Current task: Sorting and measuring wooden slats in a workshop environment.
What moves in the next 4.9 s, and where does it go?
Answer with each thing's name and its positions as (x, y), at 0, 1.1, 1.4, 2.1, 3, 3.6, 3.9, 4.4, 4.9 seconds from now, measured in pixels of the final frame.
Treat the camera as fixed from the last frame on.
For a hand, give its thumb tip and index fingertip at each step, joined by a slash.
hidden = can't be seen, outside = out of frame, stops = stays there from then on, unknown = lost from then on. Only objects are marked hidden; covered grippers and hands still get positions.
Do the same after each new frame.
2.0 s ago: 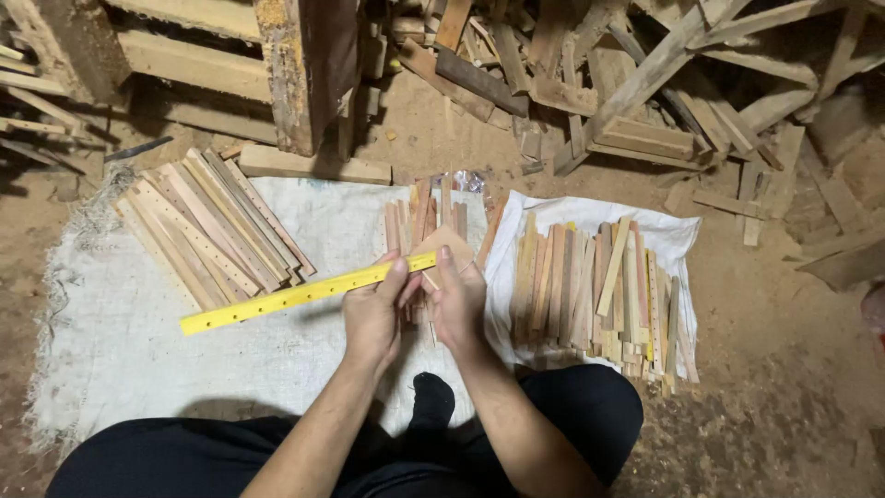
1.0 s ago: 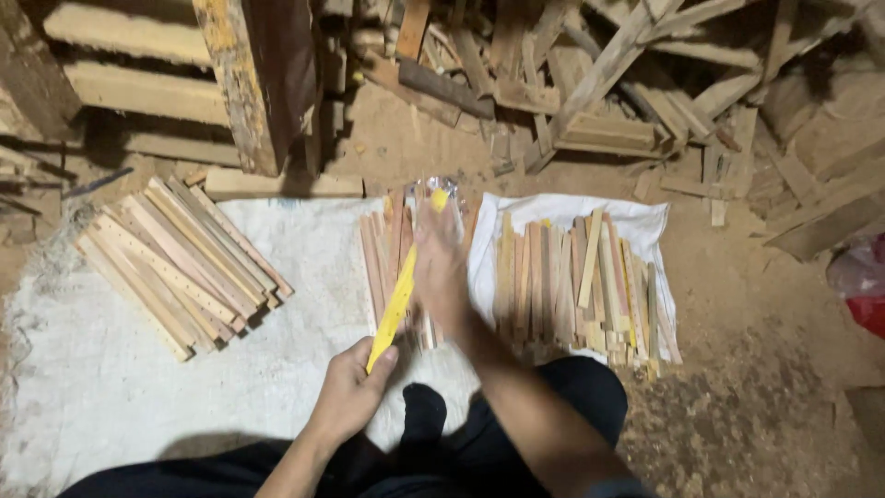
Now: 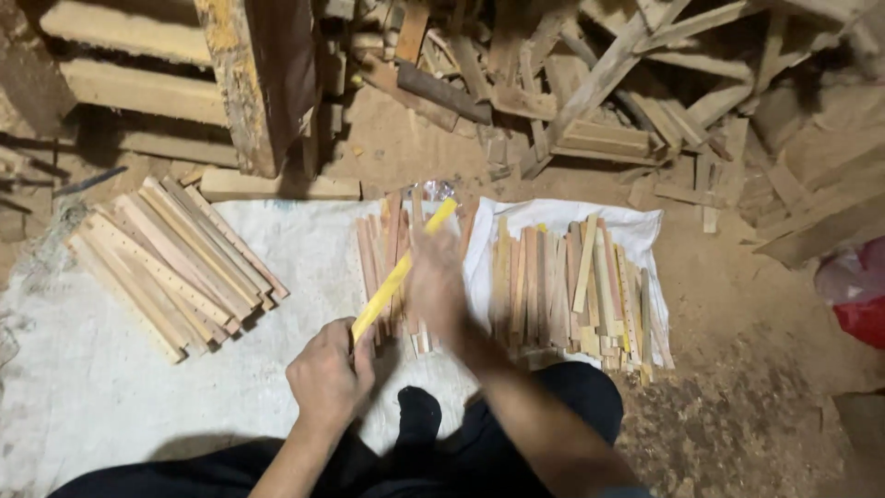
yellow wooden slat with holes: (402, 271) (287, 331) (365, 298) (406, 285) (402, 283) (409, 282) (397, 308) (400, 305) (395, 294)
small brown piece of sandpaper: hidden (412, 277) (466, 240) hidden hidden hidden hidden hidden hidden
left hand: (367, 330)/(355, 327) (365, 289)/(363, 281) (317, 341)/(323, 324) (385, 340)/(384, 346) (364, 344)/(355, 338) (369, 344)/(388, 367) (366, 353)/(388, 376) (372, 344)/(396, 374) (361, 342)/(386, 368)
right hand: (426, 256)/(416, 231) (415, 267)/(413, 255) (471, 230)/(462, 226) (415, 271)/(429, 247) (418, 265)/(420, 260) (438, 244)/(427, 224) (431, 268)/(419, 252) (431, 255)/(424, 230) (420, 262)/(412, 242)

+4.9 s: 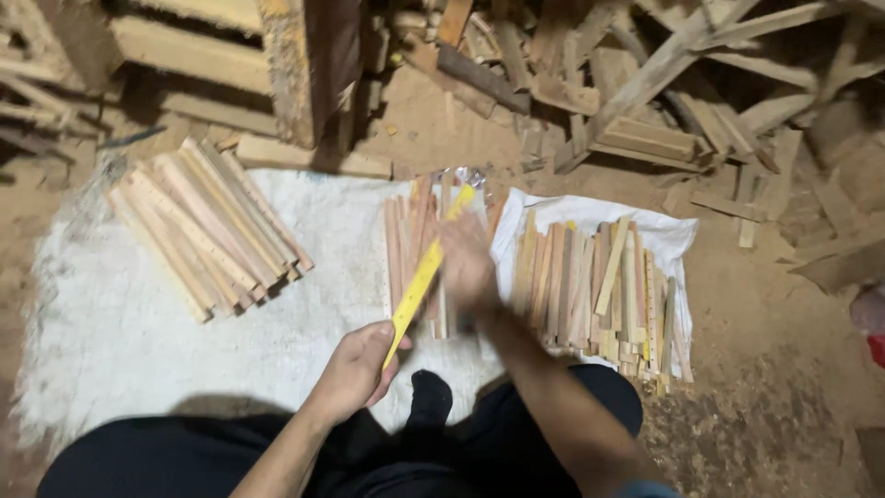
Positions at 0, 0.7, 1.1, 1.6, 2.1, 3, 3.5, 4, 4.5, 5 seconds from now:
yellow wooden slat with holes: (423, 277) (265, 223) (260, 193) (266, 199) stops
pinkish wooden slat with holes: hidden hidden hidden (418, 219) (423, 233) (467, 208) (473, 233) (462, 252) (467, 250) (462, 263)
small brown piece of sandpaper: hidden hidden hidden (359, 274) (453, 300) (447, 262) hidden hidden hidden hidden
left hand: (388, 321)/(410, 350) (301, 266)/(297, 276) (290, 223)/(280, 226) (341, 263)/(342, 261) (421, 296)/(402, 285) (441, 296)/(453, 299) (421, 313)/(426, 333) (410, 324)/(406, 306) (404, 325)/(406, 304) (397, 336)/(403, 321)
right hand: (450, 247)/(444, 226) (303, 295)/(309, 297) (286, 242)/(295, 244) (355, 257)/(352, 264) (457, 287)/(453, 287) (467, 242)/(454, 243) (455, 282)/(441, 259) (488, 237)/(488, 210) (472, 270)/(463, 276) (526, 206)/(520, 197)

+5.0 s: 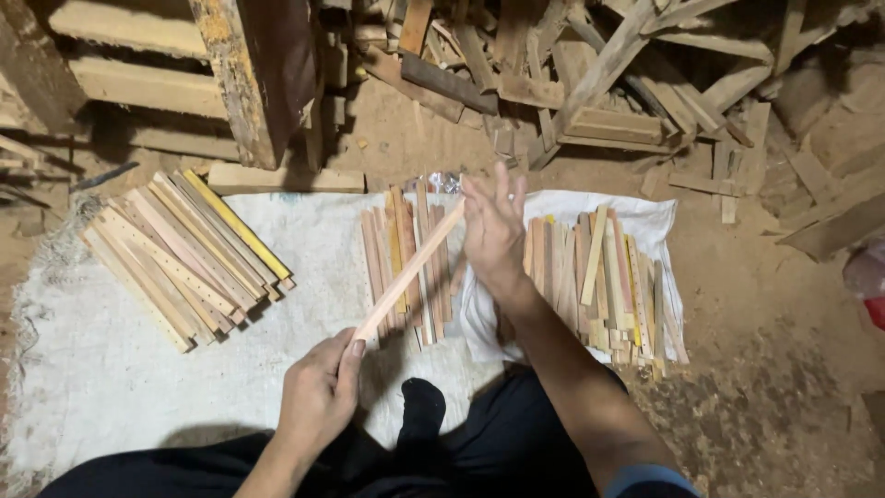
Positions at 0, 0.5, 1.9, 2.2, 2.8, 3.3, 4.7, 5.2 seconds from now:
pinkish wooden slat with holes: (413, 267) (416, 268) (399, 291) (397, 291) (396, 294) (399, 293) (401, 266) (399, 283)
left hand: (355, 347)/(364, 331) (367, 337)/(387, 333) (354, 342)/(370, 381) (358, 345)/(376, 366) (385, 364)/(380, 377) (386, 380)/(389, 374) (369, 343)/(390, 357) (365, 352)/(388, 371)
right hand: (469, 204)/(463, 195) (409, 282)/(407, 264) (424, 256)/(423, 237) (419, 260)/(406, 250) (433, 227)/(426, 207) (439, 218)/(434, 200) (448, 233)/(433, 260) (435, 231)/(451, 204)

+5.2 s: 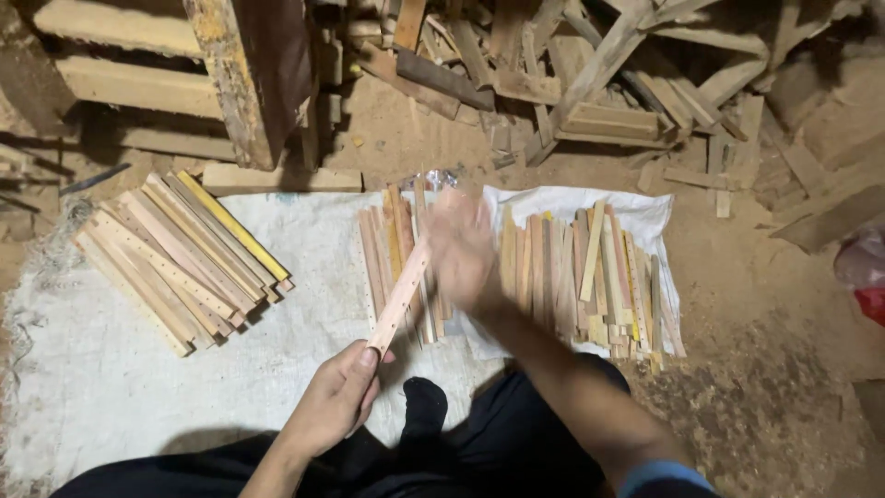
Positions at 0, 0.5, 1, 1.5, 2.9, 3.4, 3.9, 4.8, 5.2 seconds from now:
pinkish wooden slat with holes: (408, 284) (404, 292) (399, 285) (402, 291) (332, 259) (402, 292) (404, 290) (405, 275) (402, 277)
left hand: (374, 352)/(396, 370) (367, 350)/(395, 382) (364, 344)/(392, 381) (363, 350)/(384, 390) (368, 323)/(368, 318) (385, 369)/(388, 361) (381, 368)/(385, 359) (356, 350)/(359, 319) (372, 337)/(375, 319)
right hand: (443, 231)/(459, 204) (446, 233)/(428, 218) (413, 280)/(411, 266) (412, 300)/(407, 274) (403, 304)/(396, 295) (397, 298)/(385, 288) (432, 234)/(418, 217) (417, 279)/(400, 279) (417, 303)/(408, 289)

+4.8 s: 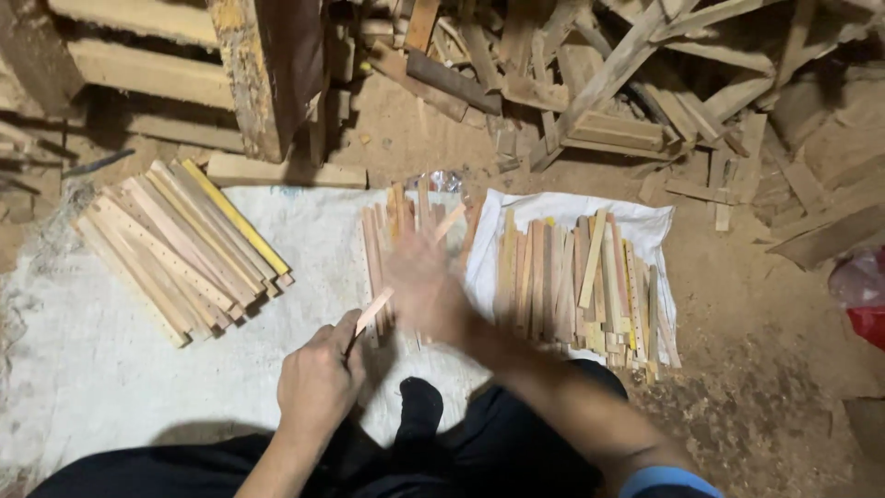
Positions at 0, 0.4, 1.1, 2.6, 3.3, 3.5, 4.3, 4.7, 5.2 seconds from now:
pinkish wooden slat with holes: (408, 270) (405, 271) (397, 286) (405, 271) (412, 260) (407, 265) (393, 272) (390, 276) (406, 266)
left hand: (357, 343)/(360, 312) (374, 330)/(377, 312) (362, 342)/(349, 348) (356, 334)/(350, 337) (388, 338)/(387, 328) (378, 335)/(386, 318) (339, 330)/(334, 311) (338, 330)/(334, 318) (364, 329)/(375, 322)
right hand: (421, 273)/(404, 273) (419, 298)/(409, 284) (438, 235)/(419, 230) (403, 276)/(384, 286) (379, 293)/(368, 273) (390, 290)/(377, 277) (429, 238)/(418, 233) (415, 259)/(417, 259) (413, 255)/(404, 251)

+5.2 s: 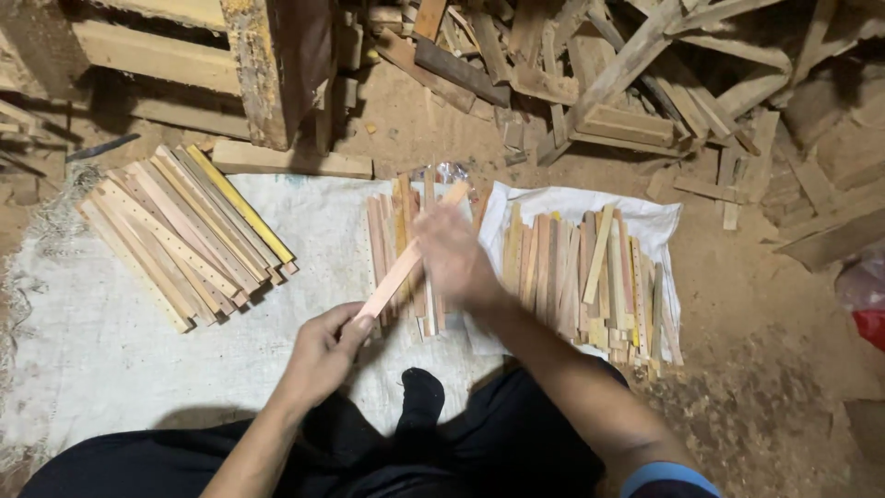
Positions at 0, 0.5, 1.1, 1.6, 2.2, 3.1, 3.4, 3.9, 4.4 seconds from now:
pinkish wooden slat with holes: (408, 259) (411, 255) (380, 258) (311, 316) (404, 270) (359, 283) (265, 271) (232, 209) (241, 214)
small brown piece of sandpaper: hidden hidden hidden (414, 266) hidden hidden (341, 343) (287, 267) (331, 273)
left hand: (366, 322)/(377, 315) (371, 317)/(399, 332) (355, 314)/(390, 335) (346, 294)/(346, 275) (379, 333)/(382, 321) (342, 328)/(354, 340) (290, 301)/(294, 298) (264, 260)/(262, 256) (282, 269)/(276, 271)
right hand: (416, 247)/(407, 243) (398, 281)/(391, 287) (443, 216)/(438, 193) (430, 244)/(425, 238) (377, 290)/(379, 296) (447, 209)/(440, 203) (324, 327)/(324, 325) (261, 250)/(279, 255) (285, 258)/(297, 270)

